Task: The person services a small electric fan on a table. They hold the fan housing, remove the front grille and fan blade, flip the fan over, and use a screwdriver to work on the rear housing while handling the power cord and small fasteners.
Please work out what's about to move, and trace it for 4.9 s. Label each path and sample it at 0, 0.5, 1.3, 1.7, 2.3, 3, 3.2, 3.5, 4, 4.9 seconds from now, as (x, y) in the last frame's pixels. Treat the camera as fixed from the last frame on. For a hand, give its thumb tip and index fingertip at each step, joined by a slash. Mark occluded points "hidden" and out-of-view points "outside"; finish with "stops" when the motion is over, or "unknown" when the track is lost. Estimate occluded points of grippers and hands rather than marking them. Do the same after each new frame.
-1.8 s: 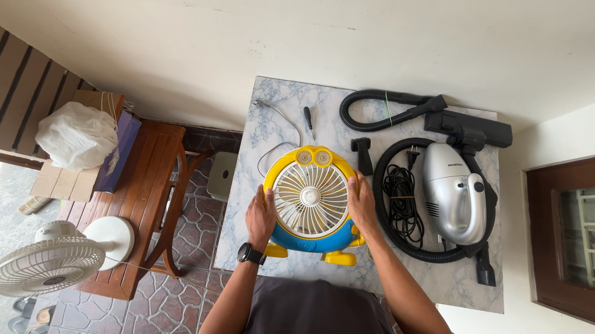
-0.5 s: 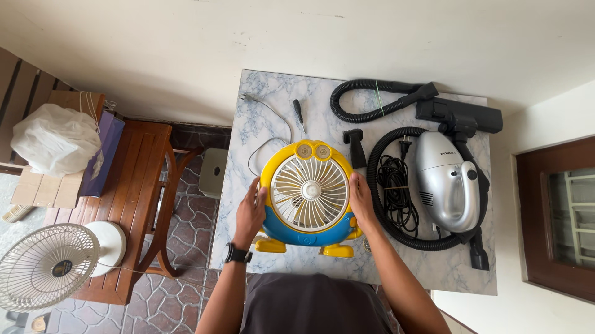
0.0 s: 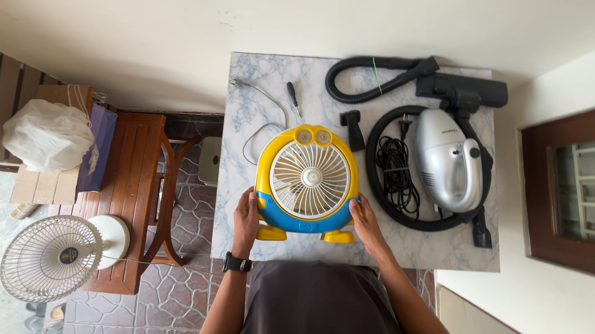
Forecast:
left hand: (253, 194)/(256, 188) (250, 193)/(248, 184) (263, 192)/(250, 176) (262, 190)/(250, 176) (249, 220)/(258, 217) (263, 227)/(263, 219) (268, 230)/(268, 222) (271, 230)/(268, 226) (252, 195)/(256, 195) (274, 137)/(270, 139)
right hand: (353, 201)/(355, 191) (346, 204)/(351, 190) (346, 204)/(354, 188) (343, 203)/(353, 185) (339, 232)/(342, 220) (341, 233)/(334, 232) (337, 236)/(332, 232) (338, 235)/(333, 234) (354, 207)/(345, 214) (350, 145)/(340, 152)

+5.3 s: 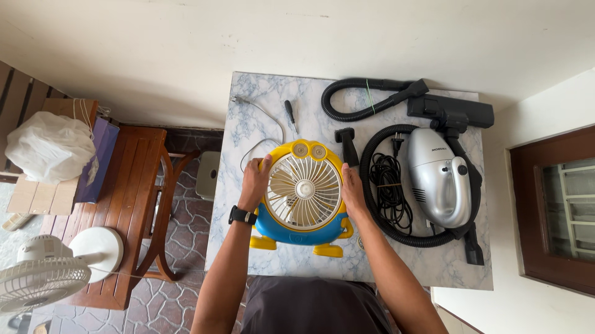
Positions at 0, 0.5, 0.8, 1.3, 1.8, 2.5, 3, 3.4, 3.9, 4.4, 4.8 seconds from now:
yellow, blue and white small fan: (302, 194) (303, 194) (305, 195) (315, 171) (315, 173) (312, 174) (296, 207) (283, 220) (271, 225) (272, 229) (271, 212)
left hand: (270, 154)/(267, 160) (280, 150)/(272, 150) (284, 145)/(278, 149) (286, 145)/(286, 135) (273, 140)/(279, 152) (315, 155)/(311, 164) (288, 195)/(288, 202) (261, 212)/(255, 205) (235, 241)/(219, 237) (227, 253)/(218, 241) (222, 206)/(220, 190)
right hand: (345, 161)/(337, 176) (339, 151)/(331, 154) (332, 151)/(328, 151) (351, 166)/(358, 150) (334, 199)/(347, 181) (327, 205)/(341, 183) (356, 196)/(352, 191) (317, 193)/(313, 184) (302, 195)/(301, 189) (256, 171)/(255, 171) (297, 171)/(291, 168)

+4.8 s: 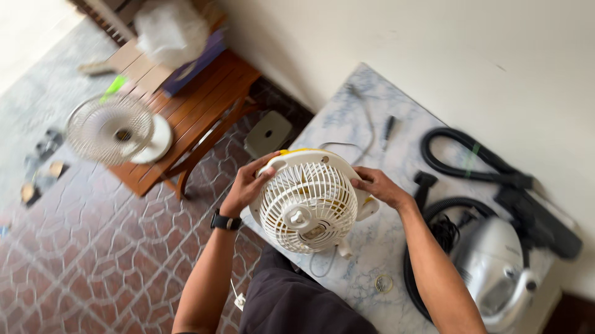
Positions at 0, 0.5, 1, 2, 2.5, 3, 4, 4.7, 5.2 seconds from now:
yellow, blue and white small fan: (307, 200) (328, 192) (350, 191) (387, 153) (386, 184) (369, 182) (363, 182) (353, 190) (354, 189)
grey fan power cord: (349, 144) (349, 144) (349, 144) (321, 141) (321, 145) (304, 146) stops
left hand: (274, 169)/(277, 154) (334, 134)/(337, 128) (322, 162)/(319, 172) (332, 167)/(337, 153) (335, 165)/(348, 144) (308, 181)/(315, 170) (284, 158)/(291, 158) (312, 173)/(314, 163) (315, 181)/(311, 173)
right hand: (352, 181)/(345, 174) (373, 211)/(362, 207) (387, 218)/(369, 213) (415, 191)/(398, 178) (395, 224)/(391, 212) (400, 221)/(382, 214) (400, 212)/(386, 208) (390, 212)/(375, 211) (388, 216)/(382, 214)

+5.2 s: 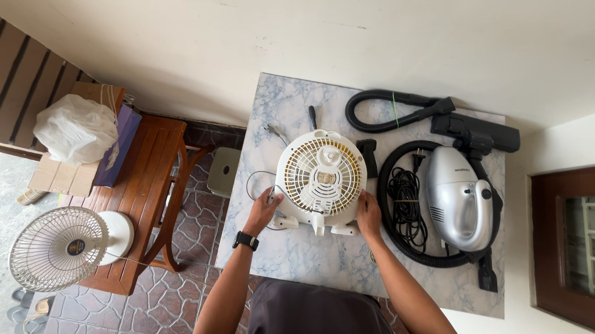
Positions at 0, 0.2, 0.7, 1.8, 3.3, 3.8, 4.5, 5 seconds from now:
left hand: (283, 192)/(278, 186) (281, 195)/(274, 189) (271, 198)/(265, 192) (281, 149)/(287, 154) (308, 133)/(310, 135) (292, 141)/(297, 138) (279, 156)/(284, 161) (275, 153)/(279, 153)
right hand: (361, 188)/(358, 188) (360, 189)/(358, 188) (356, 192)/(355, 184) (363, 160)/(352, 158) (333, 135)/(328, 135) (350, 144)/(344, 142) (367, 163)/(355, 171) (365, 167)/(355, 169)

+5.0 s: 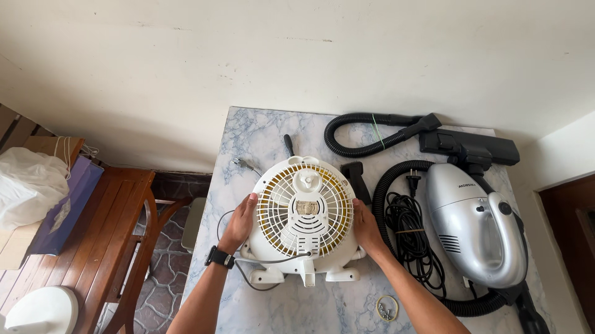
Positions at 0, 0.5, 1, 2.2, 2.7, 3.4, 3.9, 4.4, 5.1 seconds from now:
left hand: (253, 194)/(259, 195) (254, 201)/(261, 195) (253, 199)/(258, 194) (251, 222)/(253, 230) (255, 224)/(255, 235) (255, 219)/(258, 228) (261, 226)/(260, 227) (270, 240)/(269, 240) (259, 241)/(256, 236)
right hand: (356, 201)/(345, 205) (356, 205)/(347, 198) (356, 199)/(347, 192) (358, 216)/(352, 216) (349, 217)/(347, 220) (339, 214)/(338, 224) (347, 221)/(343, 227) (360, 230)/(354, 232) (349, 234)/(341, 241)

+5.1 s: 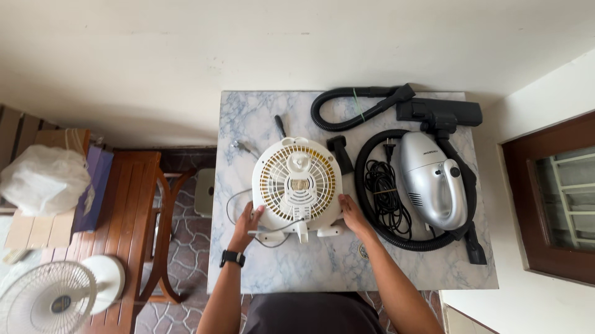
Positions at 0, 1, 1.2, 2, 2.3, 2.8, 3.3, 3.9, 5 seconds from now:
black-handled screwdriver: (280, 127) (280, 127) (280, 127) (278, 123) (301, 110) (382, 192) (382, 246) (365, 256) (358, 238)
left hand: (263, 204)/(260, 200) (261, 210)/(259, 209) (266, 210)/(261, 209) (278, 224)/(271, 219) (274, 221)/(270, 220) (260, 216)/(257, 216) (232, 219)/(232, 216) (226, 239)/(212, 232) (250, 236)/(250, 231)
right hand: (340, 192)/(334, 197) (339, 198)/(339, 198) (346, 173)/(347, 169) (284, 136)/(281, 119) (314, 112)/(321, 113) (380, 204)/(382, 202) (369, 249)/(368, 246) (352, 258)/(349, 248) (346, 234)/(345, 237)

